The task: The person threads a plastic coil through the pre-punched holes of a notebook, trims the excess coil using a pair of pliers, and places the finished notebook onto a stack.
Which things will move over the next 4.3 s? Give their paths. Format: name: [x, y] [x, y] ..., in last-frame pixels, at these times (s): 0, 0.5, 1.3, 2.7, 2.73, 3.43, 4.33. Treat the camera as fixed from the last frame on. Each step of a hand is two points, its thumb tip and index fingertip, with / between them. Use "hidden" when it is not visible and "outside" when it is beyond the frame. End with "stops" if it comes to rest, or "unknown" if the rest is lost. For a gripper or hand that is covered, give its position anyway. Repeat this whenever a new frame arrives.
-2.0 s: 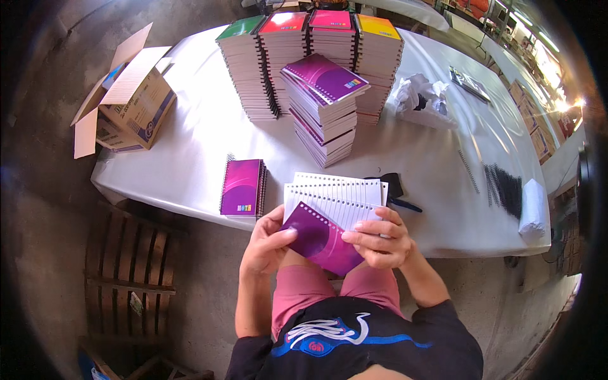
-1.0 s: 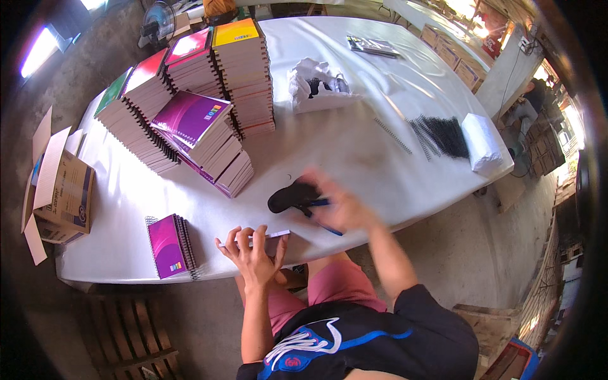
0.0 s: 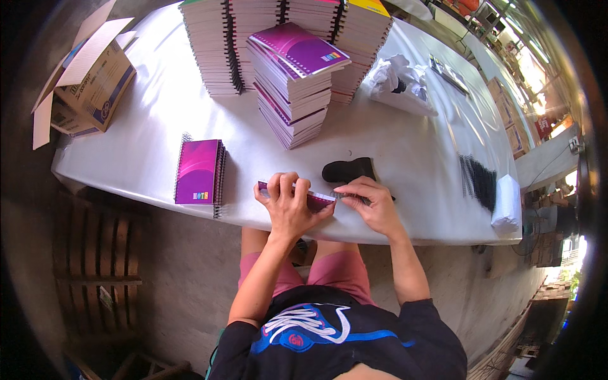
purple notebook: [298, 198] [300, 198] [303, 200] [310, 193] [311, 194] [316, 192] [299, 185]
blue-handled pliers: [378, 191] [378, 191] [378, 191] [378, 191] [378, 191] [378, 191] [351, 192]
black rubber pad: [348, 171] [348, 171] [358, 158] [325, 170] [329, 168] [348, 142] [384, 154]
black plastic coil: [353, 198] [352, 201] [355, 210] [331, 200] [334, 201] [322, 187] [306, 175]
left hand: [328, 202]/[306, 188] [332, 199]/[308, 181] [327, 211]/[304, 196] [320, 201]/[294, 174] [320, 201]/[292, 171] [305, 182]/[285, 174] [298, 192]/[285, 180]
right hand: [344, 200]/[339, 189] [346, 200]/[339, 197] [366, 164]/[359, 150] [328, 182]/[316, 172] [327, 185]/[315, 175] [359, 152]/[354, 138] [347, 205]/[354, 180]

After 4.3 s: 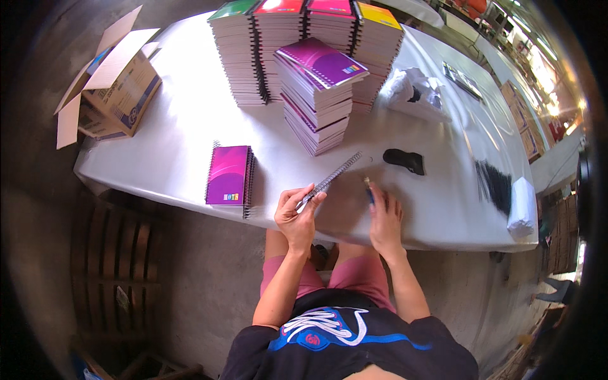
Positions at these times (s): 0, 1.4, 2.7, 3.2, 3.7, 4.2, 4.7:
purple notebook: [323, 188] [247, 207] [226, 175] stops
purple notebook: [322, 63] [322, 63] [340, 38] [315, 199] stops
blue-handled pliers: [371, 194] [383, 199] stops
black plastic coil: [330, 179] [253, 191] [207, 174] stops
small bunch of black coils: hidden hidden hidden [482, 174] [458, 168] [457, 173] [457, 173]
left hand: [322, 195]/[310, 184] [231, 193]/[214, 170] [305, 127]/[279, 95] [308, 200]/[322, 191] [343, 206]/[324, 195] stops
right hand: [367, 209]/[373, 185] [264, 203]/[249, 153] [345, 55]/[365, 44] [470, 173]/[489, 164] [461, 181]/[466, 163] [424, 169]/[421, 150] [361, 202]/[358, 190]

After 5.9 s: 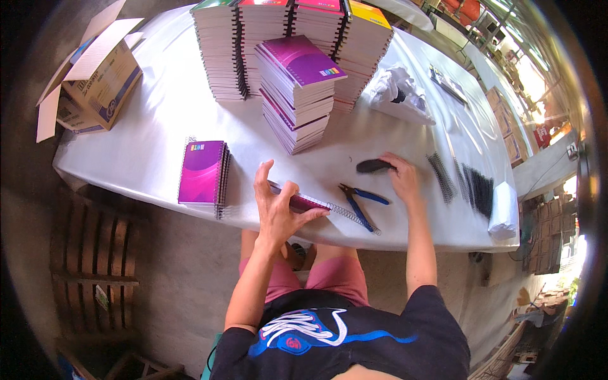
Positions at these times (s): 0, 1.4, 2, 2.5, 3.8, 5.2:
purple notebook: [300, 199] [302, 195] [299, 193] [311, 194] [296, 195] [303, 195]
blue-handled pliers: [359, 199] [359, 199] [359, 199] [359, 199] [359, 199] [329, 196]
black rubber pad: [375, 166] [336, 189] [327, 196] [303, 167] [354, 157] [354, 157]
black plastic coil: [350, 216] [348, 214] [341, 217] [318, 193] [316, 179] [306, 186]
left hand: [323, 212]/[293, 193] [319, 208]/[294, 189] [318, 207]/[294, 185] [314, 204]/[276, 168] [287, 188]/[277, 183] [296, 192]/[292, 187]
right hand: [385, 171]/[378, 156] [324, 194]/[320, 188] [322, 189]/[315, 179] [309, 175]/[299, 169] [295, 187]/[291, 178] [331, 209]/[326, 175]

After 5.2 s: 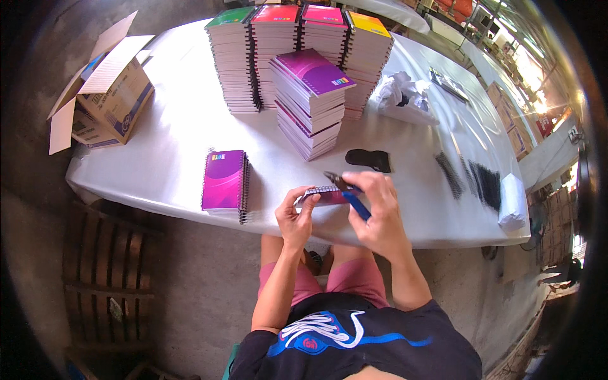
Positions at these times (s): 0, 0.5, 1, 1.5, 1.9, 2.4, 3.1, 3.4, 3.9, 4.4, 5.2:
purple notebook: [323, 197] [309, 172] [310, 173] [260, 190] [229, 175] [225, 180] [218, 180] stops
purple notebook: [314, 71] [314, 71] [314, 71] [314, 71] [314, 71] [314, 71] [314, 71] [301, 62] [299, 186] [307, 203] [309, 204]
blue-handled pliers: [349, 194] [340, 217] [333, 233] [373, 195] stops
black plastic coil: [325, 189] [321, 169] [322, 170] [240, 178] [210, 175] [209, 176] [200, 178] stops
black plastic coil: hidden hidden hidden hidden hidden hidden hidden hidden hidden [441, 166] [359, 201]
left hand: [315, 194]/[312, 190] [307, 194]/[306, 189] [305, 199]/[304, 197] [229, 217]/[212, 210] [210, 197]/[203, 189] [185, 208]/[204, 184] [233, 225]/[234, 223] [281, 224]/[278, 213] [286, 193]/[271, 168] [329, 215]/[318, 201] [339, 206]/[321, 196]
right hand: [351, 208]/[345, 174] [345, 231]/[338, 200] [333, 245]/[326, 221] [318, 190]/[327, 158] [239, 159]/[236, 141] [244, 142]/[233, 150] [328, 64]/[343, 53] [324, 77]/[339, 66] [321, 196]/[343, 162] [440, 174]/[446, 161] [352, 201]/[348, 194]

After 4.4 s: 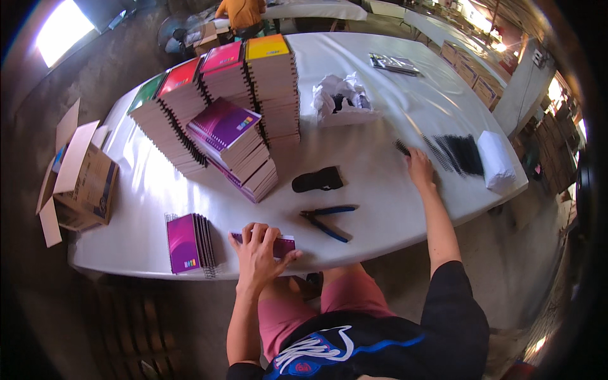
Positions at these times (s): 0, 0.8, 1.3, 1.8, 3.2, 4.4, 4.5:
purple notebook: [266, 244] [268, 245] [272, 243] [278, 243] [278, 243] [249, 242] [249, 242]
blue-handled pliers: [325, 218] [325, 218] [325, 218] [325, 218] [325, 218] [284, 254] [278, 257]
black rubber pad: [317, 180] [317, 180] [317, 180] [311, 178] [272, 220] [321, 185] [321, 185]
black plastic coil: [407, 153] [309, 230] [304, 239] [322, 249] [289, 239] [253, 232] [253, 233]
left hand: [292, 249]/[276, 239] [298, 237]/[277, 234] [302, 239]/[276, 234] [300, 244]/[270, 239] [291, 245]/[246, 229] [250, 243]/[237, 242] [249, 243]/[237, 243]
right hand: [407, 162]/[410, 147] [306, 231]/[300, 226] [302, 236]/[297, 226] [331, 180]/[319, 174] [280, 224]/[266, 223] [290, 262]/[281, 239] [284, 269]/[272, 247]

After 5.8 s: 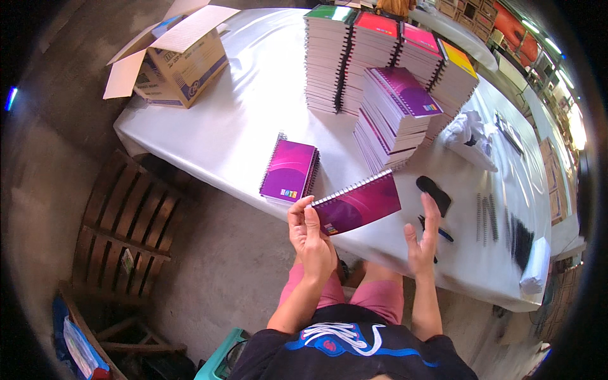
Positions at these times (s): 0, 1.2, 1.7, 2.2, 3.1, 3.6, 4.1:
purple notebook: [356, 203] [293, 168] stops
purple notebook: [405, 91] [405, 91] [411, 90] [374, 201] [362, 224] [367, 220] [377, 219]
black plastic coil: [354, 186] [275, 159] stops
black plastic coil: [479, 218] [479, 218] [479, 218] [479, 218] [417, 233] [412, 234] [419, 241]
left hand: [309, 209]/[309, 199] [264, 177]/[270, 167] [270, 190]/[249, 179] [370, 202]/[375, 198] [391, 236]/[375, 224] [395, 234]/[379, 215] [398, 234]/[382, 212]
right hand: [404, 225]/[422, 198] [311, 153]/[308, 132] [422, 102]/[434, 102] [460, 191]/[473, 178] [403, 238]/[403, 226] [405, 233]/[403, 218] [433, 204]/[431, 191]

